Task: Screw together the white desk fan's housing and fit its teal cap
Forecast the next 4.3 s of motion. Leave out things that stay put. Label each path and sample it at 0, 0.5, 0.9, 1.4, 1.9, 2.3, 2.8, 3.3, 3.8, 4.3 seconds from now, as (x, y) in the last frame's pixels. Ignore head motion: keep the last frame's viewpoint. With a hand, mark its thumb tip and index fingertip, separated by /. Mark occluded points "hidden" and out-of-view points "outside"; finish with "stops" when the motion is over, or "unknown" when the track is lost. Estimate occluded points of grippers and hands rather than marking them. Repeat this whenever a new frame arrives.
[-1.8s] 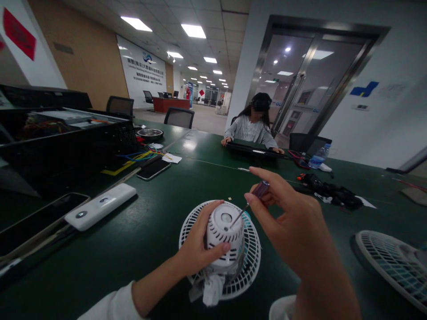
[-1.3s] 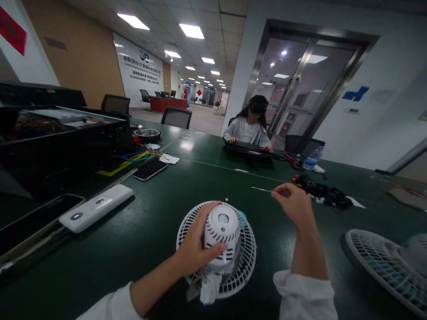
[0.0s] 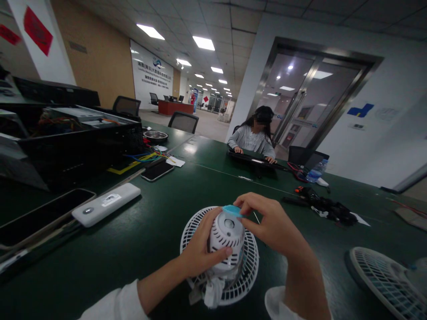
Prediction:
round teal cap: (233, 212) (231, 222) stops
right hand: (241, 218)/(243, 221) (234, 222)/(225, 215) (234, 224)/(225, 225) (229, 220)/(225, 219) (228, 213)/(226, 211) (232, 207)/(230, 209) (234, 228)/(223, 220) (234, 228)/(225, 220) stops

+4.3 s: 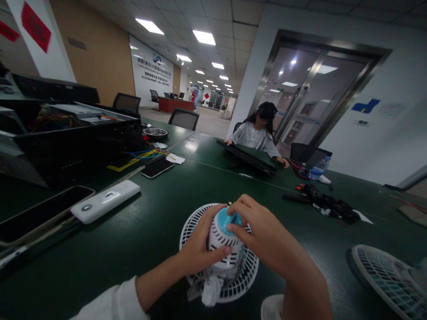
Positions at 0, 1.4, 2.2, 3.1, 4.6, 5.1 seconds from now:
left hand: (230, 249)/(225, 208) (230, 247)/(224, 207) (230, 248)/(225, 208) (213, 218)/(213, 213) (226, 250)/(224, 202) (228, 252)/(229, 207)
right hand: (232, 225)/(226, 218) (228, 210)/(226, 209) (232, 223)/(222, 217) (232, 220)/(227, 218) (231, 221)/(228, 217) (230, 217)/(231, 219)

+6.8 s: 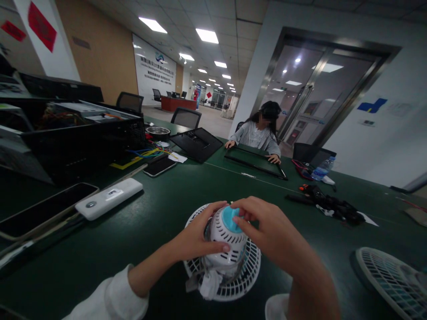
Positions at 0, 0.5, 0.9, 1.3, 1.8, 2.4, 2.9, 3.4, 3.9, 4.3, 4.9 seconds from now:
round teal cap: (233, 219) (233, 219) (234, 219) (234, 219) (233, 219) (232, 220) (235, 218) (234, 219) (231, 220) (231, 217) (246, 231)
left hand: (229, 250)/(227, 205) (230, 251)/(227, 205) (231, 251)/(228, 205) (230, 251)/(227, 205) (230, 250)/(227, 204) (231, 252)/(228, 206) (230, 250)/(226, 204) (230, 250)/(226, 204) (229, 254)/(225, 204) (220, 223)/(218, 200) (203, 220)/(201, 219)
right hand: (237, 216)/(230, 213) (237, 222)/(229, 216) (237, 222)/(231, 218) (236, 221)/(233, 218) (233, 212)/(236, 218) (237, 208)/(234, 204) (238, 225)/(228, 216) (231, 218)/(232, 218) (239, 207)/(238, 206) (237, 222)/(226, 215) (247, 228)/(244, 227)

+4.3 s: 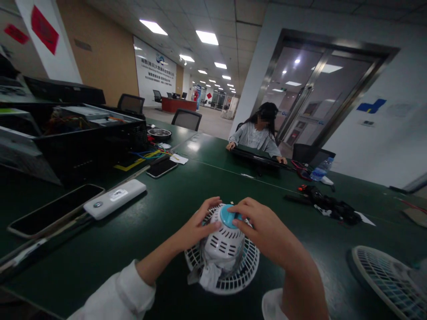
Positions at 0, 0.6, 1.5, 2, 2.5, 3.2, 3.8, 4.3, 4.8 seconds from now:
white desk fan: (222, 247) (221, 259) (376, 268) (346, 266) (315, 255) (262, 236) (194, 276) stops
round teal cap: (230, 216) (244, 238) (339, 298) outside outside outside (290, 281) stops
left hand: (220, 222)/(219, 200) (204, 219)/(202, 219) (385, 276)/(385, 252) (348, 254)/(339, 237) unknown
right hand: (236, 220)/(226, 214) (245, 226)/(243, 225) (387, 312)/(387, 315) (350, 299)/(350, 291) (361, 313)/(362, 306) (342, 301)/(344, 293) (329, 291)/(334, 282) (339, 288)/(340, 287) (248, 222)/(246, 219)

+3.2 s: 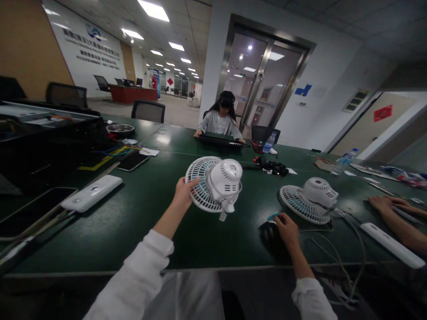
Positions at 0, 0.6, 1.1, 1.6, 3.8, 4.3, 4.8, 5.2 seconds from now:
white desk fan: (215, 184) (174, 210) (174, 210) (174, 210) (170, 210) (169, 209) stops
round teal cap: (274, 218) (237, 209) stops
left hand: (196, 175)/(197, 175) (160, 207)/(154, 198) unknown
right hand: (271, 216)/(273, 212) (266, 214)/(269, 209) (270, 210)/(271, 210) (205, 178)/(205, 178) unknown

